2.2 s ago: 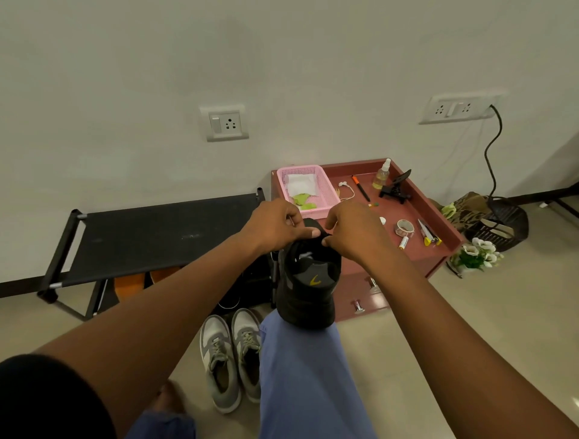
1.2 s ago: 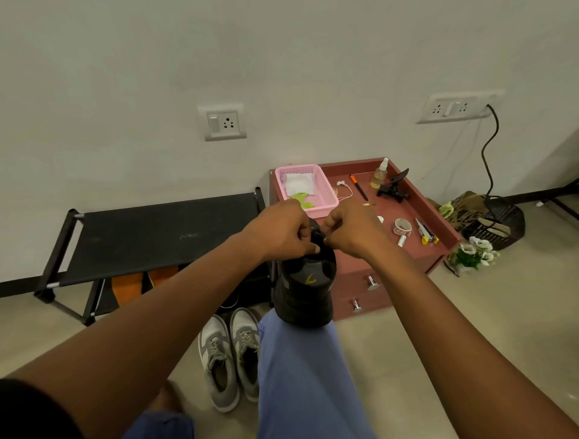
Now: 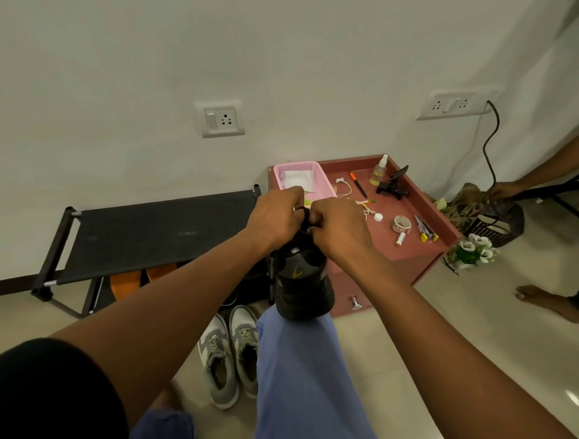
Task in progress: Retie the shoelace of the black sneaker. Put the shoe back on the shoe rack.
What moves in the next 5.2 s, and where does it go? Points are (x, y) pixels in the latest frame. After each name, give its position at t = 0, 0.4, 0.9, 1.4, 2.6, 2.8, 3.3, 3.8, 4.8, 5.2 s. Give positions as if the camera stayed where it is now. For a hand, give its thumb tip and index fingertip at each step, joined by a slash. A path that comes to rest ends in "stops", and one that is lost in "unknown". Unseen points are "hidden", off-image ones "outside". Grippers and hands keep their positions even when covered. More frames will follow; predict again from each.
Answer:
black sneaker: (302, 269) (303, 268) (305, 269) (305, 270) (300, 268) (283, 261) (76, 254) outside outside (9, 437)
left hand: (299, 209)/(298, 210) (300, 210)/(301, 209) (295, 230)/(308, 216) (304, 245)/(292, 234) (298, 241)/(283, 233) (272, 226)/(257, 228) (18, 199)/outside outside outside (70, 364)/(84, 347)
right hand: (319, 231)/(315, 229) (307, 226)/(314, 226) (315, 229)/(314, 220) (314, 226)/(312, 224) (316, 233)/(322, 235) (298, 222)/(305, 225) (49, 198)/(65, 195) outside outside/(23, 434) (87, 376)/(84, 376)

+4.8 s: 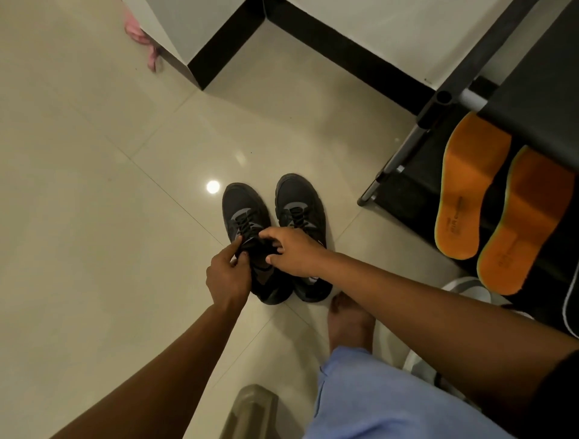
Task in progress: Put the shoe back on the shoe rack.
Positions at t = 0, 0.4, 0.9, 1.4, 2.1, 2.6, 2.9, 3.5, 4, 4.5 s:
black sneaker: (253, 240) (250, 221) (250, 221) (250, 221) (250, 221) (250, 221) (250, 221) (250, 221) hidden hidden
white and grey sneaker: (466, 290) (466, 290) (466, 290) (453, 345) (460, 351) outside outside hidden outside outside
white and grey sneaker: (497, 383) (497, 383) (497, 383) (506, 389) (521, 399) outside outside hidden hidden outside
left hand: (241, 254)/(239, 235) (355, 238)/(379, 229) outside outside/(467, 420) (493, 436)/(482, 429) outside unknown
right hand: (265, 259)/(260, 232) (349, 258)/(347, 255) (549, 392)/(534, 383) unknown

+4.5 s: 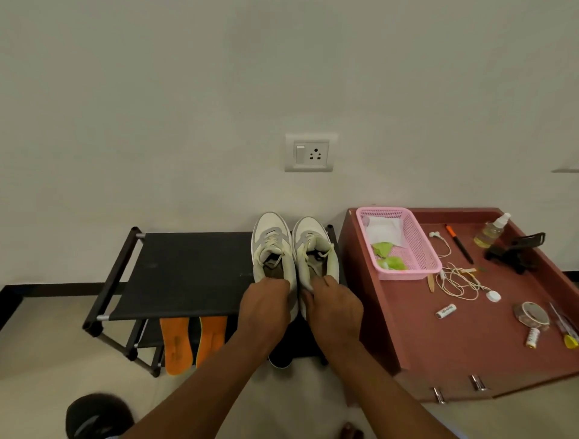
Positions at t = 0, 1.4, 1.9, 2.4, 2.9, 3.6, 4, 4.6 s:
black sneaker: hidden outside outside outside outside (127, 276) (152, 269) (159, 264)
black sneaker: (100, 417) outside outside (51, 414) outside (200, 256) (209, 256) (214, 260)
left hand: (286, 291)/(284, 293) outside outside outside outside (133, 314)/(129, 313) (161, 302)/(156, 303) (177, 311)/(169, 293)
right hand: (304, 298)/(314, 295) outside outside outside outside (181, 300)/(191, 286) (190, 299)/(198, 290) (198, 303)/(206, 279)

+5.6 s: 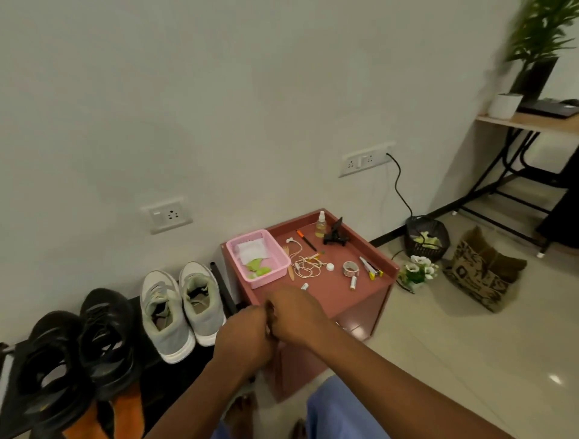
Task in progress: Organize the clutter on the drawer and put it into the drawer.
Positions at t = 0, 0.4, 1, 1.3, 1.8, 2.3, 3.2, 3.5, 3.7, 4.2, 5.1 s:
white battery: (353, 282) (353, 282) (350, 281) (349, 281) (312, 282) (310, 286) (309, 283) (314, 282) (313, 283) stops
reddish-brown drawer: (348, 317) (348, 317) (348, 317) (348, 317) (348, 317) (348, 317) (348, 317) (341, 325) (338, 325) (339, 327) (340, 322)
left hand: (280, 331)/(273, 324) (300, 308)/(297, 292) (308, 297)/(307, 285) (305, 295)/(307, 291) (311, 285)/(310, 280) (302, 286)/(301, 281) (304, 291)/(305, 282) (310, 294)/(312, 283) (331, 307)/(328, 286) (334, 316)/(335, 295) (328, 319)/(340, 293)
right hand: (274, 326)/(277, 318) (304, 307)/(303, 294) (347, 280)/(348, 274) (345, 280)/(348, 277) (317, 281)/(318, 273) (308, 289)/(305, 283) (318, 290)/(312, 280) (340, 324)/(333, 322) (340, 336)/(333, 324) (348, 346)/(336, 325) (350, 342)/(335, 324)

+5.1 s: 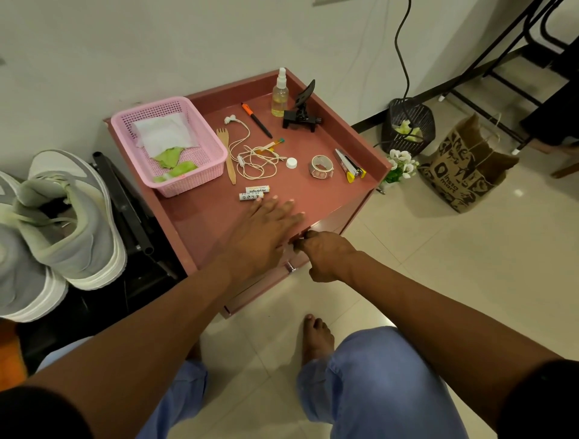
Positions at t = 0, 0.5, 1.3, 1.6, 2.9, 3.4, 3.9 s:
reddish-brown drawer: (300, 239) (301, 240) (317, 260) (321, 264) (322, 283) (324, 294) (320, 294)
left hand: (285, 240)/(304, 203) (284, 242)/(302, 207) (315, 282)/(302, 206) (320, 284)/(303, 210) (283, 243)/(288, 209) (285, 243)/(288, 209) (243, 202)/(243, 183)
right hand: (313, 267)/(294, 243) (314, 266)/(295, 243) (344, 311)/(324, 283) (336, 278)/(315, 257) (352, 315)/(355, 309) (359, 325)/(358, 318) (283, 218)/(277, 203)

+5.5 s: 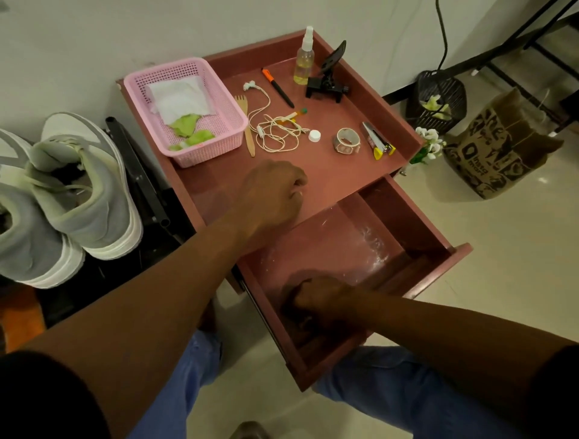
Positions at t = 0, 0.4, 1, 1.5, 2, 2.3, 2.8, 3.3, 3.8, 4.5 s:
small tape roll: (346, 141) (346, 141) (346, 138) (340, 153) (331, 273) (328, 279) (339, 282) stops
yellow and silver stapler: (377, 140) (377, 140) (377, 140) (377, 140) (377, 140) (377, 140) (377, 140) (372, 133) (342, 159) (314, 289)
left hand: (296, 191)/(302, 183) (294, 201)/(298, 188) (304, 201)/(305, 185) (314, 200)/(310, 167) (325, 306)/(320, 281) (305, 320)/(312, 277) (369, 233)/(363, 224) (334, 197)/(331, 165) (337, 171)/(342, 138) (308, 290)/(302, 286)
right hand: (313, 311)/(296, 304) (308, 323)/(293, 315) (342, 146)/(339, 126) (331, 160)/(331, 142) (338, 281)/(332, 260) (329, 284)/(320, 254) (365, 178)/(370, 180) (380, 152)/(379, 133) (354, 159)/(359, 161) (341, 198)/(340, 191)

